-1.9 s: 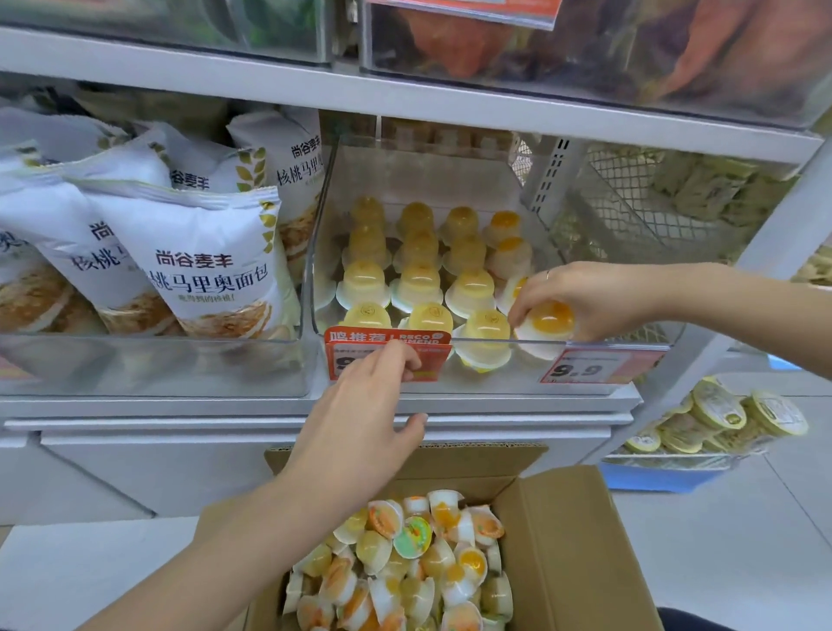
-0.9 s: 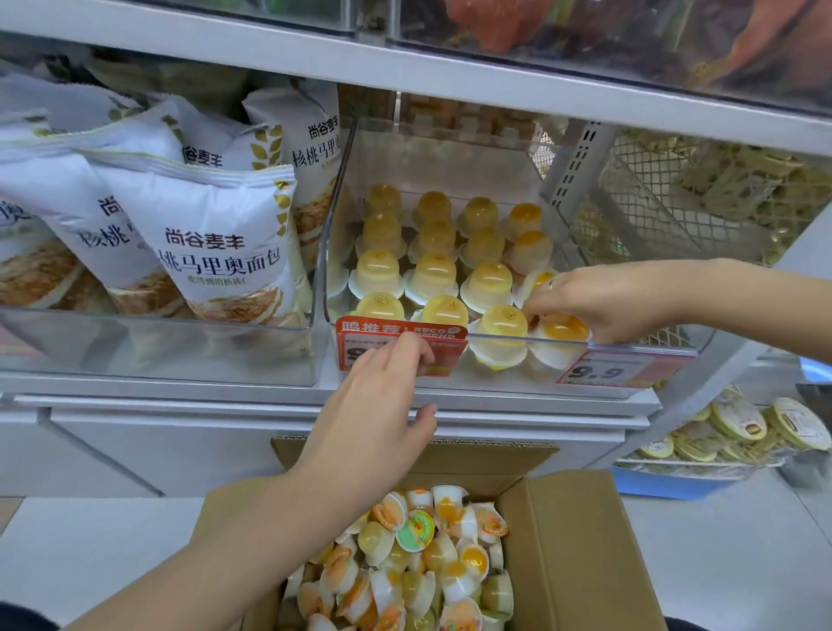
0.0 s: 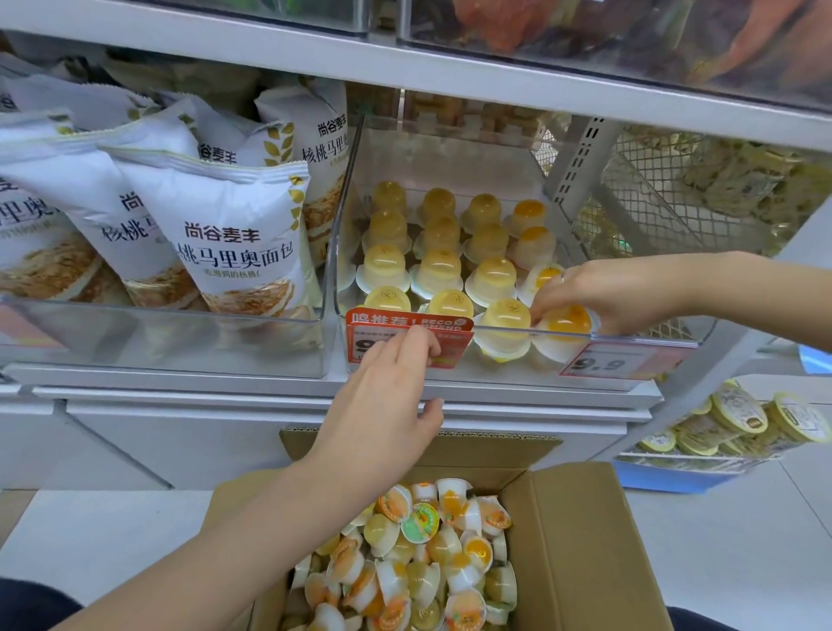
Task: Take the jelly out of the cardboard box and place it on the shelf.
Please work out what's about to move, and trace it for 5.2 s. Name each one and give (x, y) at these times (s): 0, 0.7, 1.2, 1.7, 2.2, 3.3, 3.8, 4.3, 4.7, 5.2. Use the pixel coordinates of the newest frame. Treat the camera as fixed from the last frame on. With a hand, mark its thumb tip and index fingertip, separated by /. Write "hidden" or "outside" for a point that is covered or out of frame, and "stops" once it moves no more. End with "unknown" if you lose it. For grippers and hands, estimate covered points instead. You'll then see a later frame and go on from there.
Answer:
orange and white jelly cup: hidden hidden hidden hidden (475, 513) (533, 483) (537, 481) (683, 265) (573, 213) (565, 225)
orange and white jelly cup: hidden hidden hidden hidden (425, 513) (494, 492) (498, 496) (623, 266) hidden hidden
left hand: (447, 389)/(443, 351) (420, 479)/(427, 439) (386, 580)/(390, 544) (396, 589)/(402, 551) (442, 493)/(435, 498) (547, 510)/(546, 482) (558, 527)/(557, 498) (462, 379)/(451, 359) (454, 374)/(450, 340) (482, 411)/(475, 354)
right hand: (593, 325)/(527, 326) (579, 467)/(544, 429) (482, 564)/(472, 531) (444, 578)/(466, 529) (475, 492)/(471, 496) (493, 526)/(497, 423) (495, 535)/(497, 428) (623, 294)/(641, 227) (570, 244)/(556, 196) (568, 245)/(562, 231)

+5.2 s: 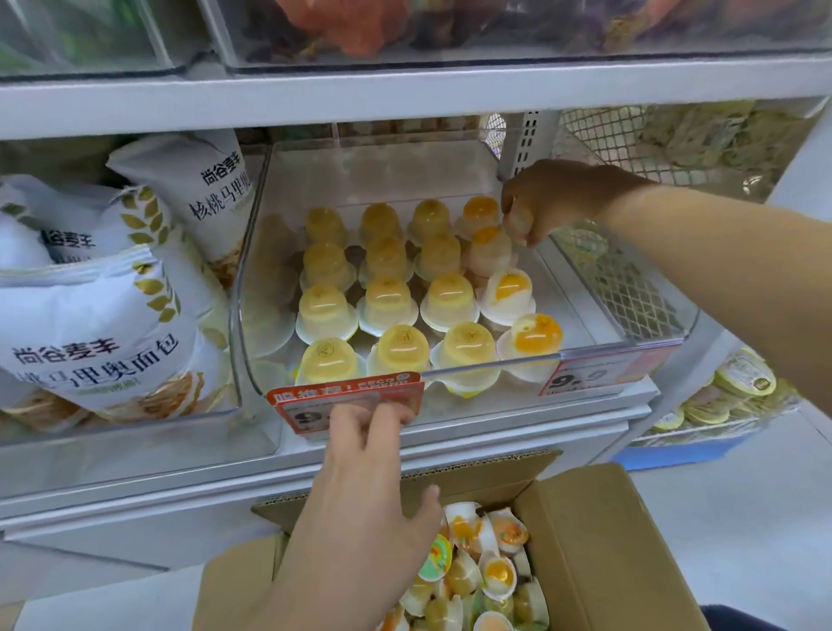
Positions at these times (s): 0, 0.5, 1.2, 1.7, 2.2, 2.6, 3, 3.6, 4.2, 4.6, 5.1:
orange and white jelly cup: hidden hidden hidden hidden hidden hidden (472, 602) (523, 481) (513, 488) (522, 527) (647, 227)
orange and white jelly cup: hidden hidden hidden hidden hidden hidden (404, 551) (455, 509) (461, 513) (469, 591) (584, 245)
left hand: (453, 468)/(429, 408) (457, 466)/(431, 413) (428, 523)/(415, 446) outside/(373, 589) outside/(415, 604) outside (425, 563)/(404, 550) (461, 475)/(495, 486) (471, 454)/(504, 460) (526, 599)/(532, 538) (440, 423)/(430, 413)
right hand: (527, 240)/(518, 225) (514, 241)/(509, 230) (606, 388)/(585, 361) (517, 626)/(498, 588) outside/(474, 597) outside/(474, 591) (465, 588)/(471, 587) (533, 505)/(525, 439) (498, 542)/(477, 436) (494, 607)/(463, 477) (588, 273)/(593, 199)

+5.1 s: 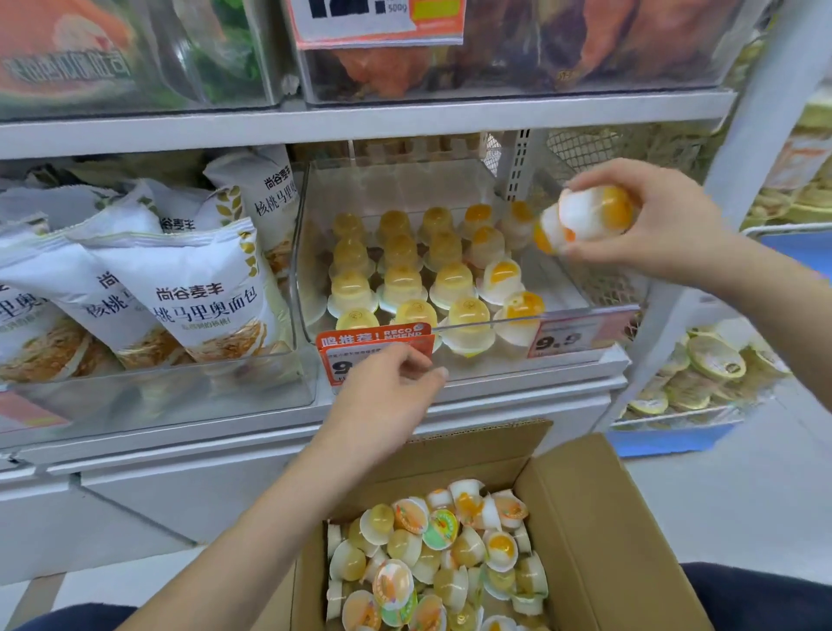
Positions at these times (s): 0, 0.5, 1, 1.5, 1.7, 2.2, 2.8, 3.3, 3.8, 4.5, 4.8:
orange and white jelly cup: (598, 213) (533, 239) (527, 250) (528, 245) stops
orange and white jelly cup: hidden hidden hidden hidden hidden (508, 505) (508, 505) (504, 501) (495, 498) (486, 461) (503, 412)
orange and white jelly cup: hidden hidden hidden hidden hidden hidden hidden hidden (419, 548) (433, 479) (445, 456)
left hand: (447, 364)/(439, 361) (422, 347)/(423, 365) (434, 336)/(418, 365) (437, 334)/(416, 371) (442, 340)/(425, 366) (450, 498)/(449, 487) (388, 602)/(395, 555) (402, 557)/(377, 568) (416, 528)/(430, 542) (439, 443)/(451, 487) (449, 416)/(473, 455)
right hand: (557, 249)/(559, 195) (529, 265)/(517, 232) (525, 275)/(514, 245) (532, 266)/(505, 221) (540, 247)/(523, 210) (539, 488)/(528, 465) (495, 571)/(476, 528) (517, 536)/(512, 501) (505, 516)/(504, 489) (469, 468)/(471, 442) (494, 427)/(489, 380)

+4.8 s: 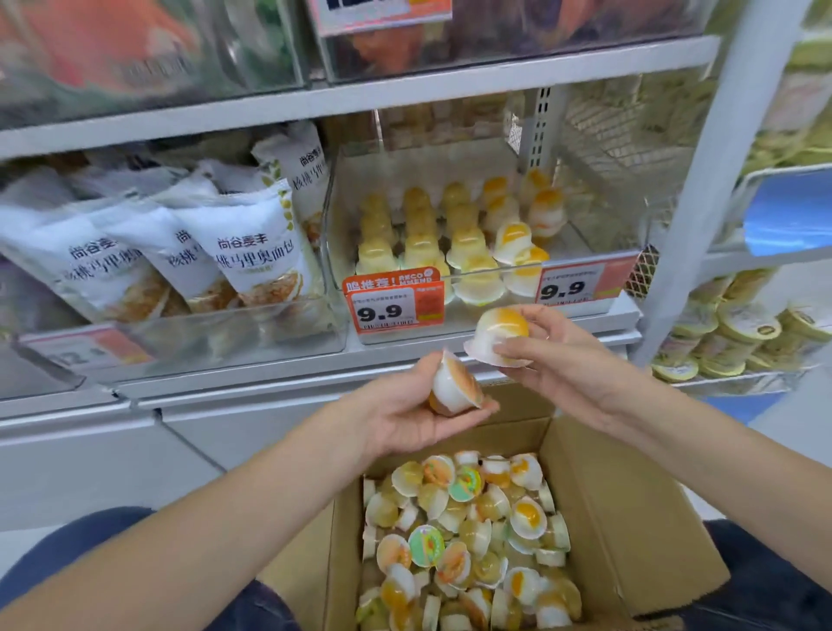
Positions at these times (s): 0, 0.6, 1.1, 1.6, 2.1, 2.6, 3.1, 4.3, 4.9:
orange and white jelly cup: (498, 336) (497, 336) (514, 346) (592, 191) (560, 231) stops
orange and white jelly cup: (454, 385) (475, 371) (481, 366) (544, 205) hidden hidden hidden hidden hidden
orange and white jelly cup: hidden hidden hidden (428, 446) (428, 446) (428, 446) (428, 446) (433, 462) (444, 464)
left hand: (457, 350)/(478, 384) (482, 317)/(514, 343) (506, 363)/(529, 365) (472, 325)/(458, 311) (461, 333)/(447, 311) (465, 333)/(448, 309) (465, 339)/(448, 311) (438, 475)/(429, 442) (455, 469)/(434, 453)
right hand: (490, 349)/(490, 316) (486, 375)/(478, 315) (494, 394)/(476, 329) (553, 226)/(560, 175) (557, 257)/(545, 219) (555, 269)/(541, 231) (569, 270)/(540, 234) (533, 461)/(522, 421) (528, 525)/(509, 491)

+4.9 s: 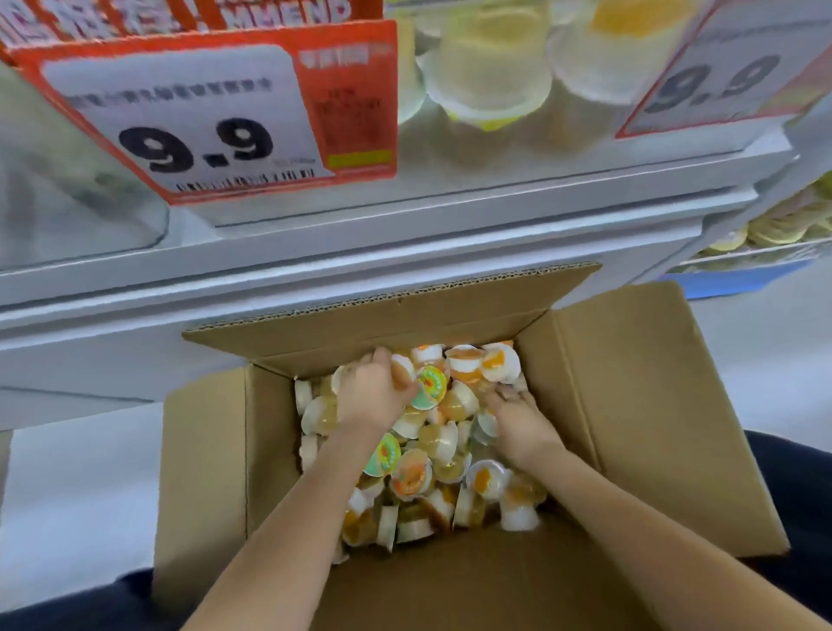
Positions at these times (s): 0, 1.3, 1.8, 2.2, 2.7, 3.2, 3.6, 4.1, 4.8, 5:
orange and white jelly cup: hidden (746, 389) hidden hidden outside outside outside outside outside outside
right hand: (501, 427)/(479, 388) (578, 404)/(556, 241) (565, 435)/(525, 165) (601, 431)/(588, 174) outside (753, 30)/outside (728, 12)/(649, 15) (730, 3)/(667, 2) (803, 13)/outside outside

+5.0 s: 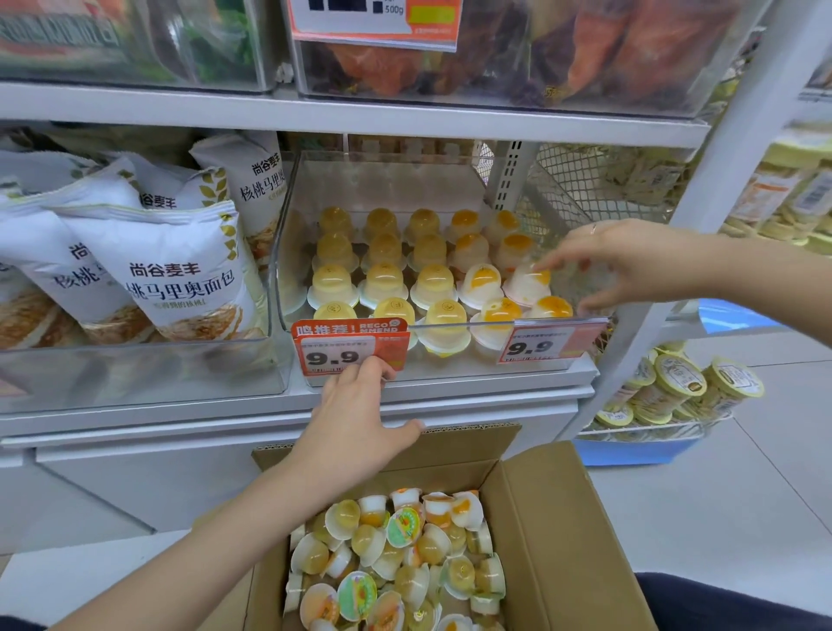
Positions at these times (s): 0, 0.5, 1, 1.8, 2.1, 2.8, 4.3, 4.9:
yellow jelly cup with green lid: (404, 526) (404, 526) (402, 525) (426, 489) (443, 471) (446, 449) (354, 214) (352, 227)
yellow jelly cup with green lid: hidden hidden hidden (394, 477) (392, 469) (396, 457) hidden hidden
left hand: (427, 415)/(398, 365) (356, 541)/(343, 501) (343, 529)/(344, 495) (399, 457)/(405, 466) (407, 429)/(428, 467) (433, 453)/(452, 453) (335, 357)/(333, 358) (364, 482)/(364, 474)
right hand: (574, 309)/(528, 266) (479, 551)/(456, 511) (405, 550)/(401, 501) (397, 519)/(415, 473) (404, 532)/(426, 426) (405, 495)/(401, 408) (356, 235)/(351, 191) (453, 489)/(441, 477)

